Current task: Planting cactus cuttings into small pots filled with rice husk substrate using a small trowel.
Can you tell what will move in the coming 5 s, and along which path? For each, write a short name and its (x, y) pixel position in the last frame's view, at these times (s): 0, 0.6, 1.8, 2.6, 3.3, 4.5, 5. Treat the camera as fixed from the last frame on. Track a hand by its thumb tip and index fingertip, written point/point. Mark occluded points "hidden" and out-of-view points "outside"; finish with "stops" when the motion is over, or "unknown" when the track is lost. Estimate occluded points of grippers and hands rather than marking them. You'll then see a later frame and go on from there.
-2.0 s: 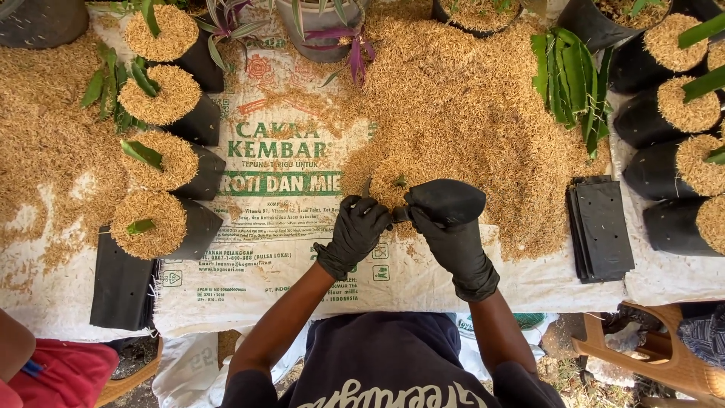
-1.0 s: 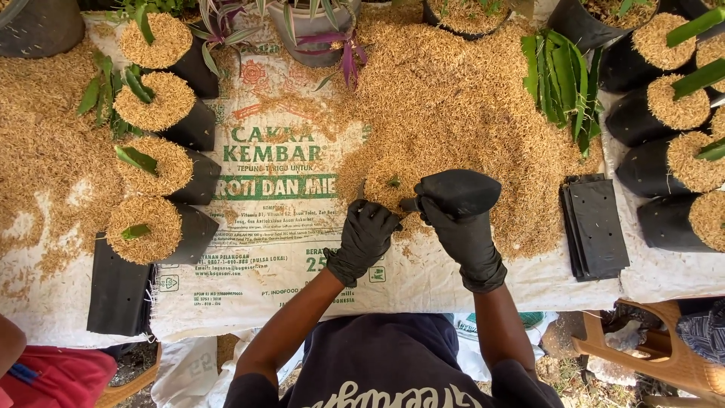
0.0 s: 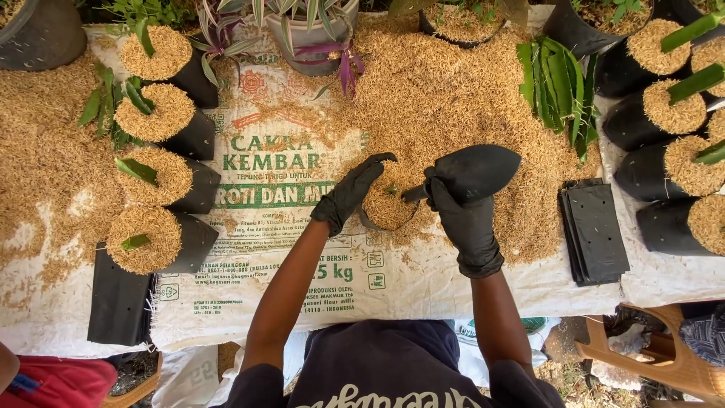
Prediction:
small black trowel: (462, 178) (488, 168) (424, 144) (461, 148) (386, 146) (456, 140) (492, 186)
left hand: (383, 163)/(394, 147) (391, 177)/(396, 152) (372, 168)/(394, 165) (366, 167)/(372, 149) (372, 203)/(362, 195) (375, 202)/(365, 210) (369, 204)/(359, 205)
right hand: (432, 178)/(437, 167) (457, 166)/(458, 155) (401, 154)/(407, 146) (434, 151)/(437, 139) (373, 170)/(370, 155) (427, 150)/(430, 136) (462, 184)/(463, 171)

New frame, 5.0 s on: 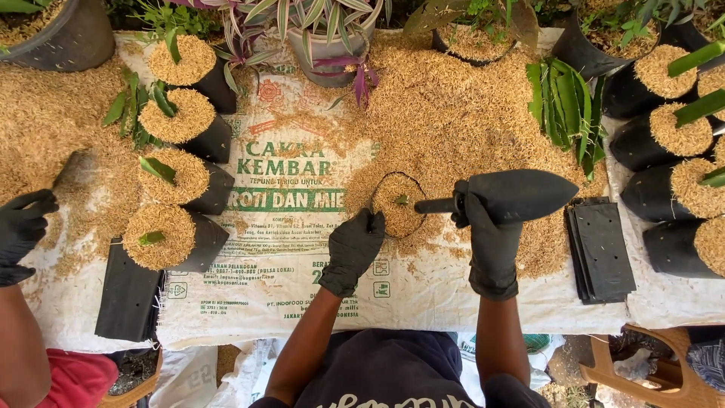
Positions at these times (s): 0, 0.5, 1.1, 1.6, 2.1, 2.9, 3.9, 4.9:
small black trowel: (498, 198) (442, 218) (434, 215) (443, 231) (457, 231) (479, 223) (502, 213) (492, 242)
left hand: (377, 213)/(368, 213) (385, 224)/(374, 222) (378, 212)/(372, 218) (380, 219)/(371, 228) (386, 227)/(382, 241) (384, 224)/(379, 209) (403, 247)/(405, 227) (397, 246)/(365, 203)
right hand: (470, 196)/(470, 184) (417, 216)/(423, 207) (407, 215)/(416, 200) (417, 231)/(425, 220) (427, 229)/(433, 219) (449, 216)/(454, 207) (515, 212)/(496, 203) (486, 253)/(491, 260)

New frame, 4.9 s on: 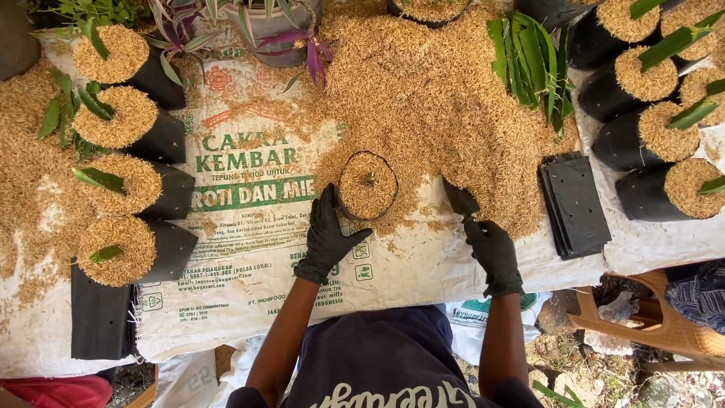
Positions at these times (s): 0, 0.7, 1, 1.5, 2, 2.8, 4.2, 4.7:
small black trowel: (468, 211) (456, 189) (419, 178) (458, 192) (424, 167) (426, 235) (408, 234) (434, 217)
left hand: (371, 228)/(333, 187) (364, 212)/(328, 180) (365, 217)/(324, 182) (370, 220)/(323, 181) (375, 226)/(326, 180) (342, 236)/(333, 190) (357, 230)/(351, 183) (369, 243)/(358, 196)
right hand: (463, 222)/(469, 228) (453, 200)/(466, 192) (426, 199)/(441, 181) (460, 205)/(470, 207) (430, 169)/(440, 171) (449, 250)/(449, 230) (433, 256)/(434, 232) (454, 245)/(460, 222)

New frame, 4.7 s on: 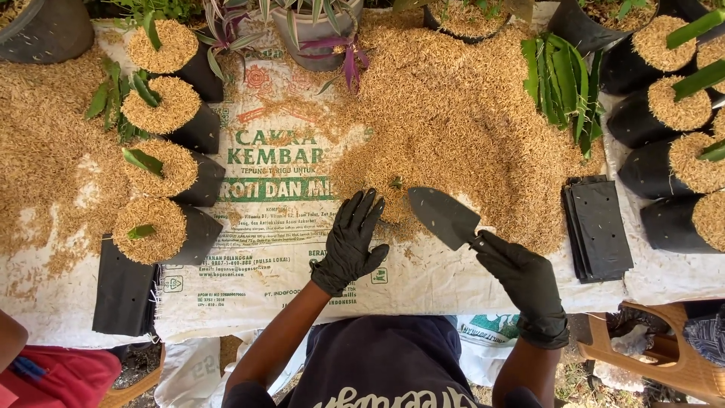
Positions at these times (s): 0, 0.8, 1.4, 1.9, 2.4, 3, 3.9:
small black trowel: (458, 228) (432, 171) (418, 162) (446, 188) (446, 219) (428, 242) (434, 245)
left hand: (392, 247)/(385, 201) (385, 227)/(382, 189) (385, 223)/(383, 184) (389, 226)/(386, 188) (390, 227)/(386, 189) (371, 236)/(363, 201) (380, 243)/(366, 198)
right hand: (477, 257)/(484, 235) (453, 192)/(456, 169) (444, 178)/(445, 157) (463, 218)/(472, 196) (462, 252)/(472, 230) (446, 275)/(454, 250) (454, 281)/(461, 255)

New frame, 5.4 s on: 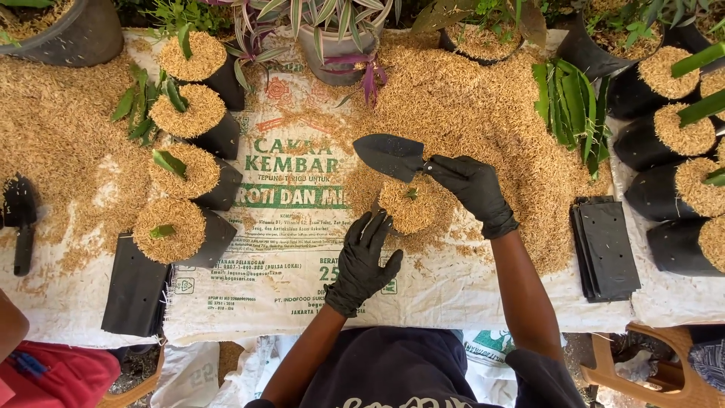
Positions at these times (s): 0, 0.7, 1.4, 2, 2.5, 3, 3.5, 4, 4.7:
small black trowel: (408, 162) (442, 185) (453, 250) (466, 232) stops
black polybag pot with husks and cactus cutting: (409, 204) (410, 203) (416, 209) (412, 203) (407, 203) (383, 218) (221, 292) (151, 312) (163, 299)
left hand: (403, 252)/(392, 217) (409, 252)/(405, 215) (413, 258)/(407, 223) (398, 256)/(371, 208) (406, 242)/(374, 184) (384, 255)/(349, 195) (253, 307)/(201, 277) (191, 330)/(141, 305) (230, 302)/(149, 323)
right hand: (433, 172)/(436, 154) (463, 205)/(474, 193) (475, 271)/(485, 261) (470, 246)/(478, 249) (404, 233)/(425, 192) (386, 248)/(399, 209) (255, 313)/(250, 252) (202, 337)/(191, 269) (311, 280)/(305, 252)

